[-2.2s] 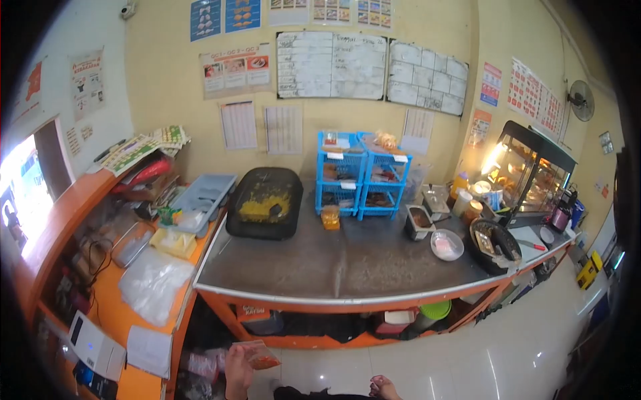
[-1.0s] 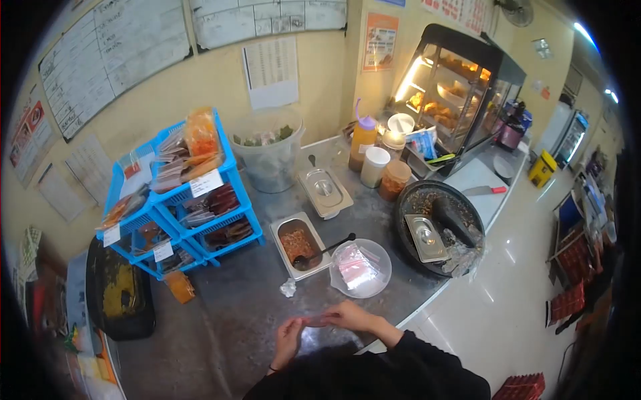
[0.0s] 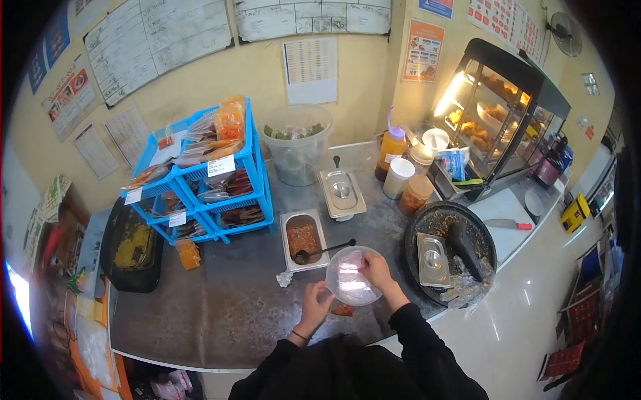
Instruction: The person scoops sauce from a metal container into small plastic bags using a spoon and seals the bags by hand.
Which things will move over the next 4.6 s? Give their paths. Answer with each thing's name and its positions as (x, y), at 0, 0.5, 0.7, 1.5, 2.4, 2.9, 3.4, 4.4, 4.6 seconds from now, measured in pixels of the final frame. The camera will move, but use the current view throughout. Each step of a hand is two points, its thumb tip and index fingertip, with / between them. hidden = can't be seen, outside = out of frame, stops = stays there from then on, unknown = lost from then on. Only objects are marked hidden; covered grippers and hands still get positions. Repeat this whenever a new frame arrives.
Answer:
small plastic zip bag: (350, 268) (341, 298) (340, 306) (337, 310) (331, 280) (311, 294) (293, 318) (279, 269) (278, 269)
black spoon: (322, 251) (322, 251) (322, 251) (322, 251) (322, 251) (322, 251) (322, 251) (308, 256) (310, 258)
left hand: (334, 294)/(328, 287) (337, 296)/(343, 298) (334, 299)/(335, 303) (332, 311)/(328, 314) (325, 292)/(331, 294) (310, 292)/(296, 288) (291, 325)/(289, 317) (293, 274)/(282, 265) (291, 271)/(284, 264)
right hand: (360, 269)/(363, 264) (348, 305)/(346, 299) (343, 313)/(340, 301) (335, 317)/(341, 314) (347, 290)/(338, 290) (321, 304)/(322, 299) (300, 316)/(293, 307) (320, 259)/(321, 259) (323, 260)/(320, 258)

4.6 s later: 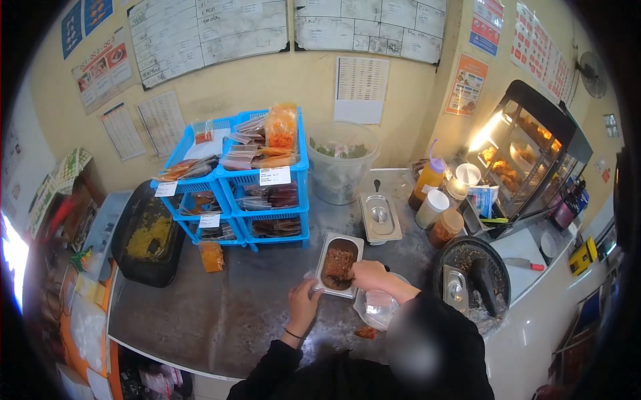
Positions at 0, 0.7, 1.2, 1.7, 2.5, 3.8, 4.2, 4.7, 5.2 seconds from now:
small plastic zip bag: (309, 286) (310, 294) (331, 311) (335, 311) (334, 312) (336, 286) (340, 283) (344, 281) (345, 276)
black spoon: (344, 279) (358, 278) (359, 279) (359, 277) (357, 277) (362, 283) (363, 281) (369, 277) (371, 274)
left hand: (323, 290)/(316, 282) (304, 294)/(306, 290) (325, 306)/(326, 302) (328, 302)/(329, 298) (330, 301)/(331, 297) (335, 292)/(337, 291) (339, 286)/(345, 286) (345, 281)/(348, 283) (347, 280)/(349, 281)
right hand: (356, 283)/(352, 280) (370, 284)/(367, 279) (368, 286)/(366, 280) (369, 285)/(367, 278) (367, 286)/(364, 280) (379, 290)/(379, 285) (383, 294)/(381, 289) (389, 292)/(385, 284) (390, 288)/(388, 282)

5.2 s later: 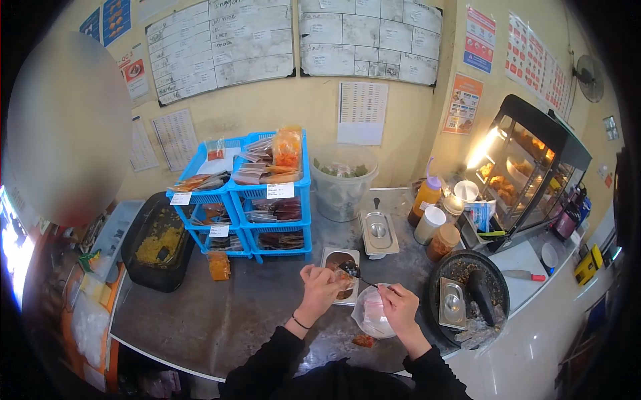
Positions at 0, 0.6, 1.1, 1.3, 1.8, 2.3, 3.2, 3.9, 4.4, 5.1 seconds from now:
small plastic zip bag: (340, 281) (328, 278) (301, 290) (301, 291) (306, 289) (305, 292) (322, 288) (320, 288) (316, 294) (316, 308)
black spoon: (365, 281) (348, 279) (342, 289) (345, 292) (354, 286) (345, 293) (347, 287) (356, 287) (340, 292) (340, 292)
left hand: (342, 285)/(344, 286) (326, 284)/(330, 283) (299, 294)/(299, 293) (299, 296)/(299, 294) (305, 293)/(304, 292) (304, 297)/(303, 295) (323, 295)/(328, 293) (323, 293)/(321, 288) (304, 303)/(306, 294) (305, 300)/(302, 284)
right hand: (382, 293)/(379, 287) (368, 289)/(366, 283) (351, 290)/(352, 290) (350, 294)/(355, 291) (364, 289)/(365, 287) (352, 290)/(355, 289) (365, 294)/(364, 290) (365, 286)/(366, 284) (328, 290)/(324, 292) (326, 293)/(330, 296)

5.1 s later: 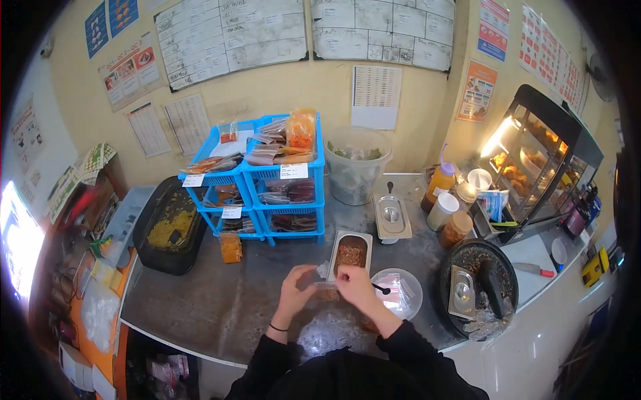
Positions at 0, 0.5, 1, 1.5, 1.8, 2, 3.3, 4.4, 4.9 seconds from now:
small plastic zip bag: (327, 291) (337, 295) (330, 285) (334, 294) (335, 298) (335, 299) (310, 296) (333, 270) (334, 269)
black spoon: (377, 287) (377, 287) (377, 287) (377, 287) (377, 287) (377, 287) (352, 274) (360, 269) (374, 260)
left hand: (316, 283)/(313, 266) (330, 291)/(337, 297) (338, 300)/(330, 284) (347, 302)/(331, 279) (346, 308)/(332, 284) (349, 308)/(332, 284) (320, 298)/(311, 283) (347, 275)/(332, 254) (350, 274)/(331, 252)
right hand: (338, 276)/(341, 279) (331, 275)/(331, 272) (344, 279)/(343, 274) (340, 292)/(342, 288) (343, 298)/(346, 296) (341, 297)/(347, 296) (361, 276)/(363, 273) (381, 278)/(374, 272) (389, 272)/(385, 266)

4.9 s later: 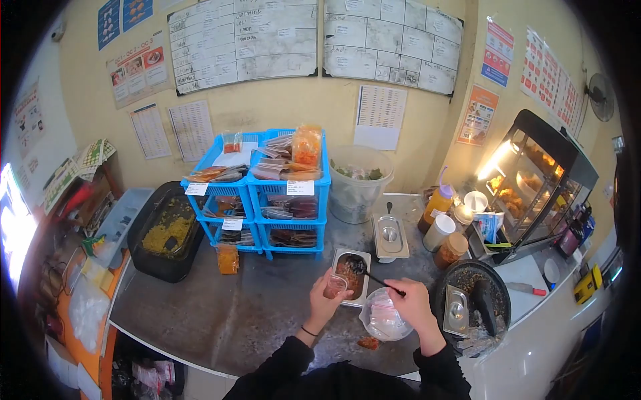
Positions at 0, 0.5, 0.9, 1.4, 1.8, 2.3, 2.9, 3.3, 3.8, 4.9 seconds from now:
small plastic zip bag: (335, 286) (335, 286) (339, 296) (347, 304) (350, 322) (361, 352) (361, 341) stops
small plastic zip bag: hidden hidden hidden hidden hidden hidden (388, 312) (389, 307) (369, 334) (356, 315)
black spoon: (376, 279) (367, 288) (359, 295) stops
left hand: (350, 292)/(332, 269) (350, 292)/(330, 269) (343, 303)/(346, 294) (349, 313)/(350, 306) (347, 312)/(351, 311) (359, 350)/(361, 348) (367, 333)/(369, 327) (354, 334)/(353, 322) (366, 339)/(366, 345) (350, 317)/(345, 317)
right hand: (390, 291)/(386, 284) (347, 296)/(345, 289) (358, 287)/(354, 280) (363, 293)/(361, 291) (365, 314)/(367, 311) (366, 355)/(370, 351) (394, 318)/(398, 319) (398, 309)/(398, 308) (382, 327)/(378, 332) (363, 323)/(366, 320)

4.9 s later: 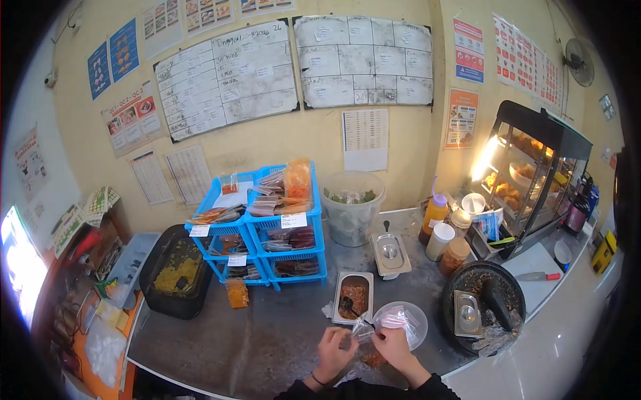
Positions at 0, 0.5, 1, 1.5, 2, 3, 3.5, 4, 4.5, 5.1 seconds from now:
small plastic zip bag: (361, 332) (357, 337) (343, 346) (330, 359) (310, 354) (320, 345) (321, 338) (315, 308) stops
black spoon: (358, 315) (358, 315) (358, 315) (355, 301) (361, 305) (357, 288) (354, 292) (355, 301) (356, 312) (373, 303)
left hand: (354, 334)/(349, 334) (341, 337)/(347, 336) (340, 346)/(336, 341) (327, 354)/(326, 351) (305, 350)/(306, 352) (308, 338)/(311, 343) (315, 337)/(317, 332) (334, 325)/(312, 310) (344, 328)/(316, 309) (321, 316)/(311, 304)
right hand: (369, 339)/(372, 335) (371, 336)/(367, 336) (349, 358)/(348, 354) (349, 324)/(352, 313) (371, 309)/(372, 308) (367, 295)/(367, 295) (365, 302)/(366, 301) (366, 301)/(367, 301) (371, 314)/(370, 311) (385, 308)/(384, 303)

